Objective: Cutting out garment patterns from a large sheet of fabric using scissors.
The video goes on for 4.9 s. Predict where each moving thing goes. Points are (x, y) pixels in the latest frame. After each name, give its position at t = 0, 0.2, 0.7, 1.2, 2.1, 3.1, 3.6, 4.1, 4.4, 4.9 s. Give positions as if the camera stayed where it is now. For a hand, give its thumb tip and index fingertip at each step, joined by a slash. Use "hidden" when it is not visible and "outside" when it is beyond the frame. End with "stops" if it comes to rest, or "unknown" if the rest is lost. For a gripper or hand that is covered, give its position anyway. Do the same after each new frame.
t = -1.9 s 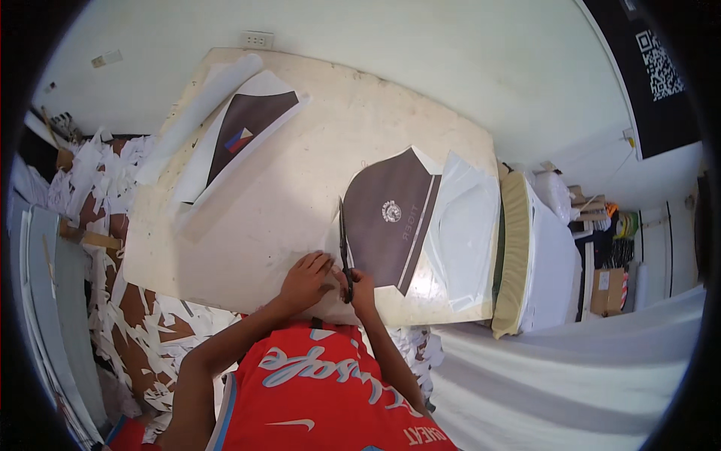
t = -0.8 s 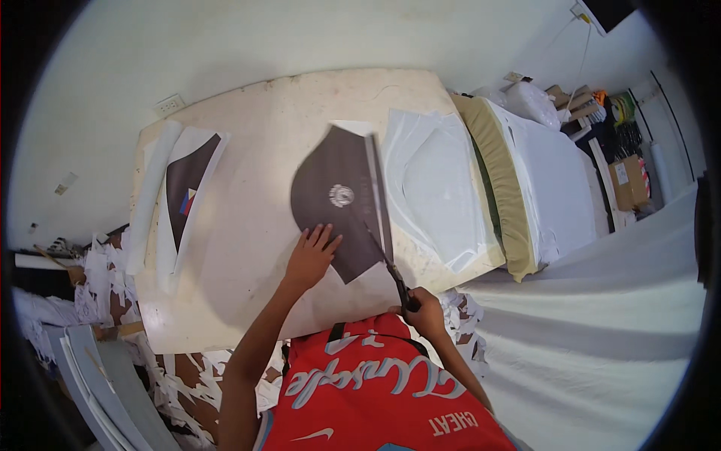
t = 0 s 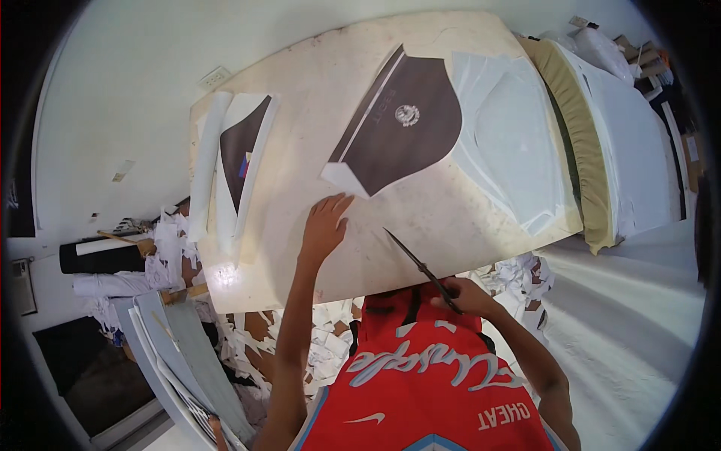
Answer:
black tailor's scissors: (425, 269) (407, 257) (391, 224) (389, 216) (391, 193) (390, 167) (385, 170) (405, 198) (436, 224) (444, 228)
brown sleeve panel with round emblem and white back: (400, 122) (406, 114) (406, 117) (413, 121) (402, 112) (404, 120) (403, 118) (401, 116) (405, 112) (394, 105)
small white corner offcut: hidden hidden hidden hidden hidden hidden (337, 169) (282, 195) (278, 195) (273, 196)
left hand: (348, 213)/(354, 196) (350, 214)/(354, 195) (360, 187)/(362, 176) (360, 181)/(354, 168) (362, 174)/(348, 164) (352, 175)/(344, 172) (351, 179)/(345, 175) (333, 204)/(305, 189) (432, 141)/(416, 129) (441, 139)/(429, 126)
right hand: (432, 305)/(448, 300) (410, 290)/(426, 294) (389, 251)/(404, 262) (390, 243)/(407, 253) (408, 208)/(429, 216) (419, 180)/(442, 177) (404, 188)/(424, 185) (433, 229)/(449, 213) (457, 253)/(463, 235) (466, 253)/(466, 236)

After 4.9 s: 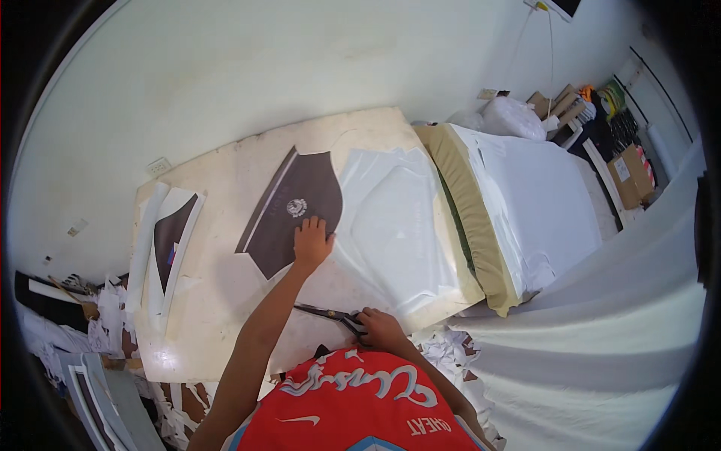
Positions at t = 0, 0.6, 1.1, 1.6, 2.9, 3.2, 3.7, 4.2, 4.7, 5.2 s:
black tailor's scissors: (335, 316) (337, 316) (337, 316) (337, 316) (337, 316) (337, 316) (337, 316) (341, 320) (352, 335) (289, 349)
brown sleeve panel with round emblem and white back: (293, 209) (255, 223) (254, 223) (302, 198) (385, 211) (378, 217) stops
brown sleeve panel with Philippine flag: (171, 242) (171, 242) (171, 242) (171, 242) (171, 242) (171, 242) (173, 251) (175, 250) (202, 252) (266, 252)
left hand: (334, 236)/(323, 226) (292, 249)/(286, 245) (286, 240)/(281, 236) (262, 225)/(264, 225) (397, 245)/(386, 217) (393, 247)/(384, 223) (178, 307)/(168, 300) (167, 318)/(159, 312) (218, 305)/(198, 295) (270, 312)/(256, 288)
right hand: (361, 337)/(360, 322) (338, 303)/(340, 289) (322, 244)/(322, 245) (331, 225)/(329, 220) (392, 189)/(407, 167) (382, 197)/(392, 177) (368, 263)/(370, 259) (380, 339)/(374, 324) (376, 361)/(382, 353) (305, 374)/(319, 376)

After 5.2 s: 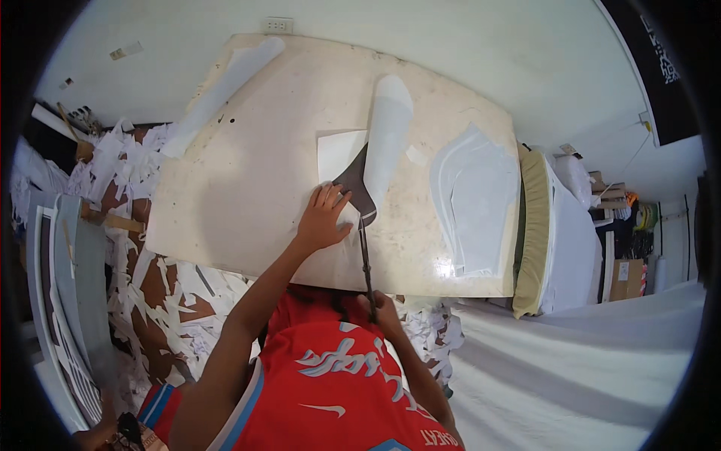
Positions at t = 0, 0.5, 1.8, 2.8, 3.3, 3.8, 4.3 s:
black tailor's scissors: (366, 268) (354, 262) (388, 228) (381, 247) (369, 261) (364, 255) (363, 245)
brown sleeve panel with Philippine flag: (366, 163) (373, 163) (392, 166) (417, 215) (416, 214) (419, 208) (419, 202)
left hand: (348, 222)/(349, 193) (352, 224)/(349, 194) (347, 234)/(348, 218) (340, 230)/(350, 219) (341, 225)/(346, 216) (342, 215)/(349, 200) (343, 207)/(349, 179)
right hand: (356, 299)/(362, 306) (337, 290)/(343, 302) (401, 264)/(415, 267) (387, 279)/(398, 294) (372, 290)/(374, 301) (359, 280)/(363, 292) (359, 273)/(367, 285)

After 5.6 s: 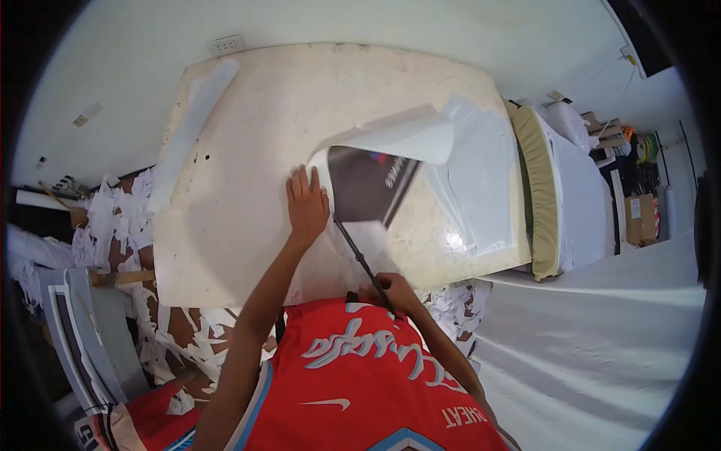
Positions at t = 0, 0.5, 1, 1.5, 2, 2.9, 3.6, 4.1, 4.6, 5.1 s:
black tailor's scissors: (360, 258) (365, 258) (363, 245) (357, 244) (362, 236) (361, 221) (347, 207) (326, 200) (318, 202) (363, 255)
brown sleeve panel with Philippine flag: (377, 163) (314, 133) (310, 133) (308, 137) (304, 139) (318, 133) (309, 130) (311, 131) (325, 135) (324, 129)
left hand: (327, 192)/(319, 169) (316, 198)/(290, 182) (318, 198)/(293, 182) (319, 201)/(292, 184) (332, 208)/(302, 190) (331, 208)/(303, 185) (332, 208)/(299, 184) (327, 217)/(299, 190) (328, 234)/(305, 203) (329, 187)/(329, 166)
right hand: (363, 287)/(376, 293) (368, 284)/(383, 297) (361, 276)/(384, 282) (357, 273)/(378, 282) (365, 264)/(384, 272) (371, 249)/(389, 251) (355, 230)/(375, 233) (330, 221)/(349, 228) (316, 220)/(333, 229) (373, 285)/(390, 285)

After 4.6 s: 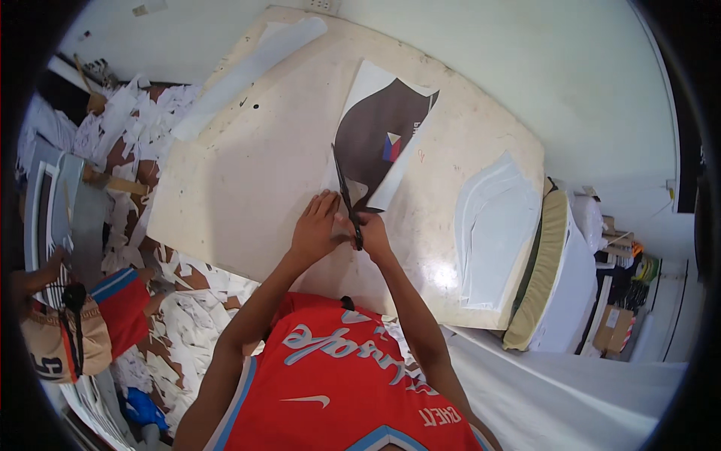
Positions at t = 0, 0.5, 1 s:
black tailor's scissors: (347, 201) (366, 267) (365, 275)
brown sleeve panel with Philippine flag: (382, 141) (382, 134) (368, 155)
left hand: (343, 235)/(335, 197) (361, 190)/(371, 170) (332, 185)/(336, 172)
right hand: (338, 218)/(349, 233) (365, 300)/(379, 304) (361, 306)/(370, 312)

